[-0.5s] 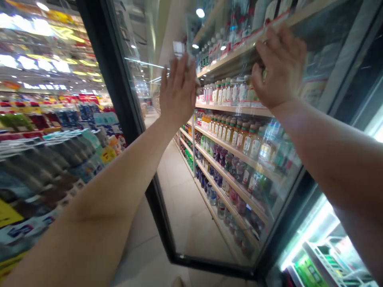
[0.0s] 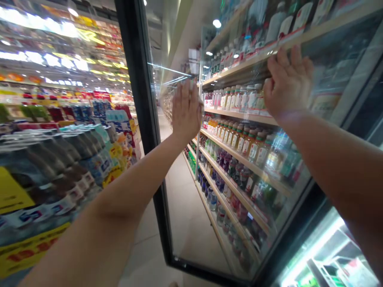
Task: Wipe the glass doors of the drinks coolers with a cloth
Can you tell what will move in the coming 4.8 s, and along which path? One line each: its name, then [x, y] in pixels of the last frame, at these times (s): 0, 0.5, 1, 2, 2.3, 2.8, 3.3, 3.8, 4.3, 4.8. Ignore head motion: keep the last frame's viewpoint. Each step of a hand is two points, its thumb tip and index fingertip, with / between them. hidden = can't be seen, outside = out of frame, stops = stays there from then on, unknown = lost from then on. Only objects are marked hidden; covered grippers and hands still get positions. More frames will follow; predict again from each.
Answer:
small white cloth: [191, 92] [220, 135] [236, 146] [205, 124] [177, 115] [206, 142] [186, 117] [205, 124] [199, 125] [220, 111]
black-framed glass cooler door: [230, 124] [237, 123] [237, 123] [232, 119] [232, 119] [229, 120] [233, 119] [229, 120] [214, 118] [215, 110]
left hand: [201, 110]/[201, 90] [213, 142]/[221, 130] [228, 154]/[241, 146] [205, 136]/[206, 120] [193, 132]/[190, 116] [200, 145]/[204, 133] [200, 136]/[202, 121] [206, 140]/[208, 125] [194, 146]/[191, 126] [183, 112]/[184, 93]
right hand: [266, 81]/[265, 60] [255, 88]/[260, 57] [257, 88]/[260, 63] [255, 89]/[258, 60] [256, 89]/[260, 61] [255, 89]/[264, 63] [255, 86]/[264, 63] [256, 88]/[262, 64] [196, 139]/[192, 121] [211, 124]/[205, 110]

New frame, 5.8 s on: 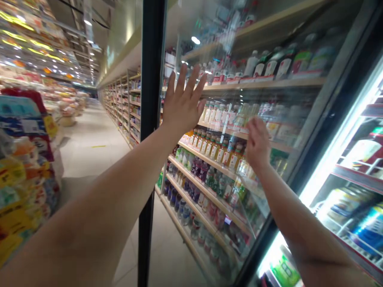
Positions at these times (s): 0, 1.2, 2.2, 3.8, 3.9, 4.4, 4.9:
small white cloth: [253, 125] [250, 101] [264, 99] hidden [238, 93] [259, 103] [260, 84]
black-framed glass cooler door: [230, 128] [219, 129] [223, 130] [221, 127] [220, 127] [219, 129] [228, 132]
left hand: [207, 102]/[208, 76] [199, 100]/[208, 74] [201, 101]/[205, 75] [201, 98]/[203, 74] [200, 98]/[204, 74] [198, 101]/[210, 77] [201, 99]/[205, 73]
right hand: [247, 141]/[243, 126] [239, 121]/[237, 103] [253, 119]/[252, 101] [257, 94]/[261, 76] [238, 112]/[232, 95] [252, 115]/[257, 96] [255, 100]/[255, 80]

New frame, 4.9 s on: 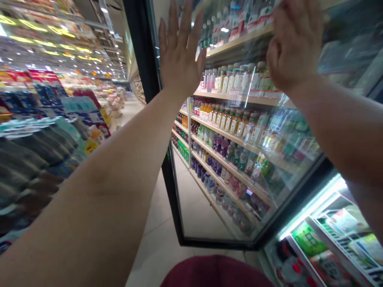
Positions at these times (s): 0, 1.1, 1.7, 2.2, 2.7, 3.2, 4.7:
small white cloth: [284, 6] [292, 22] [295, 25] [284, 29] [296, 27] [240, 70] [263, 42]
black-framed glass cooler door: [238, 94] [251, 95] [247, 94] [246, 95] [246, 96] [246, 96] [241, 95]
left hand: [201, 54]/[202, 14] [215, 53]/[195, 16] [209, 52]/[190, 19] [209, 51]/[192, 19] [205, 52]/[182, 19] stops
right hand: [275, 38]/[277, 3] [277, 54]/[271, 27] [281, 52]/[277, 25] [271, 59]/[268, 33] [275, 58]/[276, 28] [242, 94]/[227, 81] [260, 71]/[245, 53]

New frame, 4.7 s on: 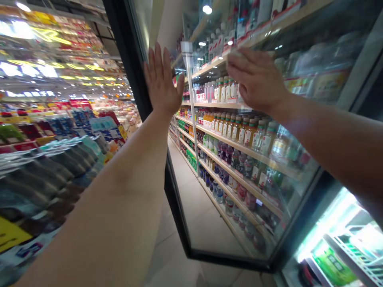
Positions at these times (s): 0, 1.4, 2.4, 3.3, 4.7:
small white cloth: [235, 60] [232, 69] [275, 40] [234, 78] [260, 38]
left hand: [184, 73]/[166, 50] [194, 83]/[174, 50] [186, 71]/[166, 47] [183, 73]/[165, 46] [179, 76]/[167, 44]
right hand: [237, 84]/[222, 71] [240, 85]/[223, 74] [264, 77]/[251, 57] [238, 96]/[223, 78] [250, 75]/[237, 57]

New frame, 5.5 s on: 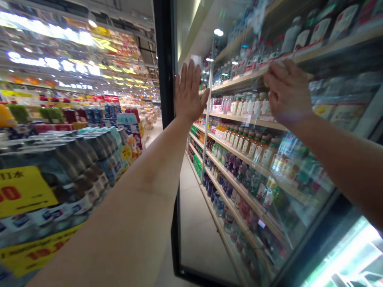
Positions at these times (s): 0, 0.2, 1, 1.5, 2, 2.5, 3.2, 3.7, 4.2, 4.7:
small white cloth: [275, 69] [244, 99] [251, 93] [277, 66] [260, 84] [246, 103] [251, 96] [263, 86] [279, 74] [254, 102]
right hand: [264, 95]/[255, 79] [250, 112]/[236, 100] [254, 107]/[242, 97] [267, 93]/[254, 80] [261, 101]/[248, 90] [249, 117]/[237, 109] [253, 111]/[241, 99] [262, 105]/[249, 94] [266, 100]/[256, 83] [255, 116]/[244, 103]

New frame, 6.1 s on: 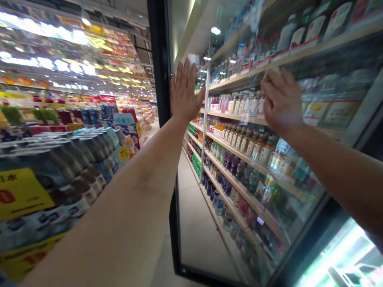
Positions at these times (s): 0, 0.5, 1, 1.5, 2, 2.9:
small white cloth: [271, 76] [253, 92] [252, 89] [274, 68] [256, 95] [252, 95]
right hand: [261, 103]/[254, 89] [256, 105]/[247, 88] [255, 105]/[243, 93] [265, 93]/[263, 67] [257, 109]/[246, 91] [254, 110]/[241, 97]

